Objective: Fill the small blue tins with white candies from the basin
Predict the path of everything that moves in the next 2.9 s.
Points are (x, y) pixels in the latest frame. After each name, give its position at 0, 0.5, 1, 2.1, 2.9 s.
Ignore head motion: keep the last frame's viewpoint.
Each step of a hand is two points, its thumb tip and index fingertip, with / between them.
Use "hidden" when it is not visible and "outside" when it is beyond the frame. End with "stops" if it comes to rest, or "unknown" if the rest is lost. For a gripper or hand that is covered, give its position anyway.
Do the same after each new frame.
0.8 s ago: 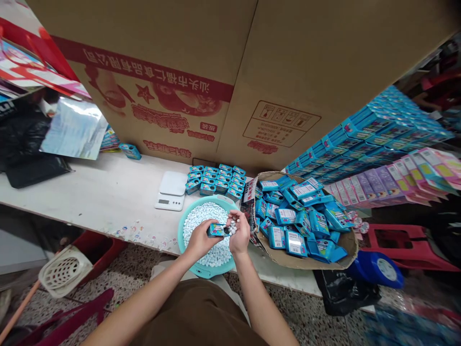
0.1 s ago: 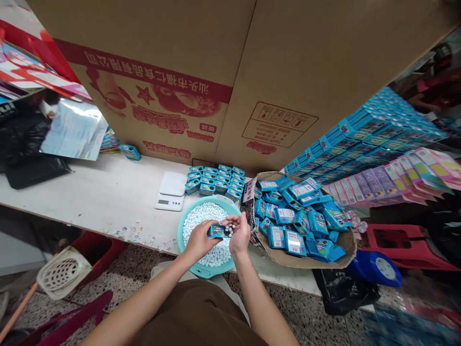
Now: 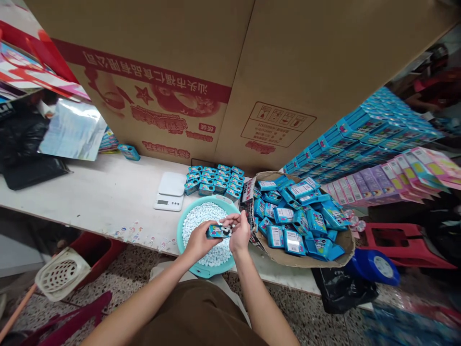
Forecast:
small blue tin: (217, 232) (217, 235) (215, 237) (203, 226) (204, 230)
left hand: (220, 239)/(219, 224) (218, 241)/(218, 228) (216, 245)/(216, 231) (206, 232)/(203, 222) (207, 234)/(203, 224)
right hand: (244, 212)/(228, 219) (239, 212)/(226, 219) (232, 218)/(219, 221) (221, 224)/(222, 220) (234, 211)/(228, 217)

